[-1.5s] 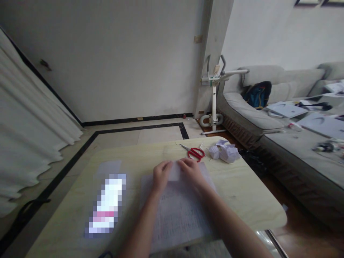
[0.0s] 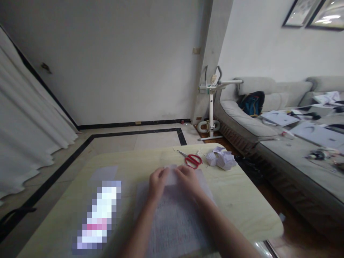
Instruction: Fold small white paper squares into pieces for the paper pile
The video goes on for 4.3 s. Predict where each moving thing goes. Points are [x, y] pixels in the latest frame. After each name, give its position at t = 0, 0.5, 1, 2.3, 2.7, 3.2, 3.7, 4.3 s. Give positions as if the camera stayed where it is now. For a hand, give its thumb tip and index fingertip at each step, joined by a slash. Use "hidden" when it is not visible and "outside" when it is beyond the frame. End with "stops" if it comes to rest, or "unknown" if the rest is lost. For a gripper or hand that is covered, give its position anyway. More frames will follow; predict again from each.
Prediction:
small white paper square: [171, 176] [174, 174] [171, 172] [169, 168] [169, 168] [169, 168] [170, 165] [173, 168]
left hand: [169, 169]/[170, 172] [174, 172]/[171, 179] [170, 170]/[169, 176] [168, 169]/[169, 173] [168, 169]/[169, 172] [168, 168]/[168, 174] [170, 169]/[170, 173] [172, 171]/[172, 175]

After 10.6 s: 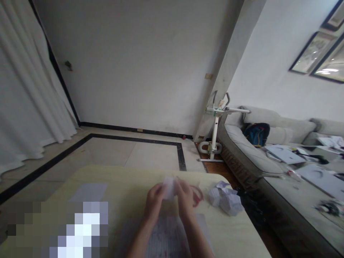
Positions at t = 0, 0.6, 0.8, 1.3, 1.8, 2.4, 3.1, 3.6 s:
small white paper square: [170, 188] [161, 179] [166, 182] [170, 185] [170, 188] [173, 189] [173, 194] [174, 186]
left hand: [167, 184]/[169, 185] [159, 177]/[160, 177] [163, 181]/[164, 180] [168, 184]/[171, 185] [168, 185]/[172, 184] [171, 186]/[172, 186] [171, 188]/[172, 187] [173, 189]/[173, 183]
right hand: [176, 181]/[175, 187] [176, 193]/[174, 197] [175, 184]/[173, 184] [175, 187]/[175, 189] [177, 187]/[175, 190] [179, 186]/[177, 190] [181, 188]/[181, 195] [178, 187]/[176, 190]

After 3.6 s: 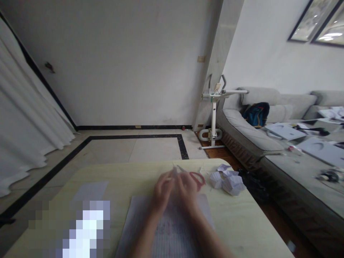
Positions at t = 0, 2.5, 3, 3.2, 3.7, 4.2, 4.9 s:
small white paper square: [174, 176] [166, 179] [166, 178] [168, 176] [173, 185] [172, 180] [175, 180]
left hand: [173, 179]/[173, 173] [161, 172]/[170, 172] [165, 173]/[168, 170] unknown

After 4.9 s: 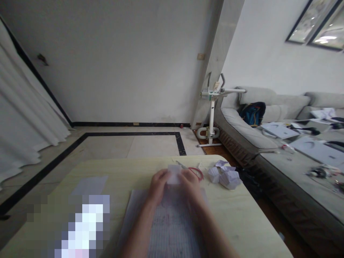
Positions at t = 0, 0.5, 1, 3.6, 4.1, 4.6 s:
small white paper square: [175, 174] [174, 175] [173, 175] [177, 184] stops
right hand: [179, 174]/[179, 175] [180, 175]/[180, 174] [181, 173]/[180, 175] [177, 178]/[175, 180] stops

